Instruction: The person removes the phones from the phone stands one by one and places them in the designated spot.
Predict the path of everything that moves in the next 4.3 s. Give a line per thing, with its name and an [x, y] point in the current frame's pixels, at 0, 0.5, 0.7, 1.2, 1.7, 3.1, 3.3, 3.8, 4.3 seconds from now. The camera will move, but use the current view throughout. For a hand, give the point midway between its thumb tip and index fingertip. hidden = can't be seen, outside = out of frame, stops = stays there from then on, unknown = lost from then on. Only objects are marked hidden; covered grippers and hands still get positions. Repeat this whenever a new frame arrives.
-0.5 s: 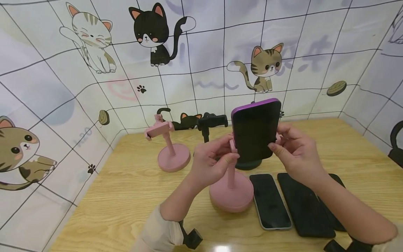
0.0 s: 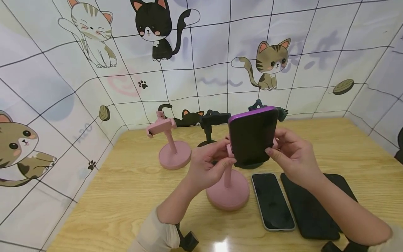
purple-edged smartphone: [253, 137] [252, 147] [253, 149] [253, 151] [253, 152] [244, 144] [244, 144] [242, 143] [247, 158]
left hand: [238, 154] [236, 163] [236, 164] [236, 166] [245, 152] [244, 164] stops
right hand: [267, 143] [267, 152] [268, 153] [267, 154] [260, 158] [235, 133] [234, 133] [234, 135] [237, 139]

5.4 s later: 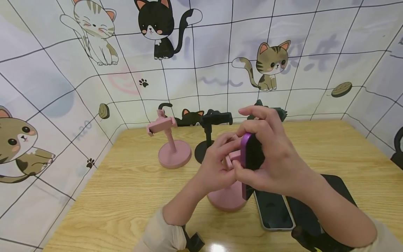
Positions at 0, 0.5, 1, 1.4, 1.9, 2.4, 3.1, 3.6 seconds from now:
purple-edged smartphone: hidden hidden [328, 173] [364, 196] [384, 205] [386, 209] [379, 207] [378, 208]
pink phone stand: [227, 179] [229, 180] [233, 176] [248, 170] [288, 147] [302, 139] stops
left hand: [251, 154] [253, 152] [260, 146] [278, 138] [321, 122] [342, 124] [337, 117] [335, 112]

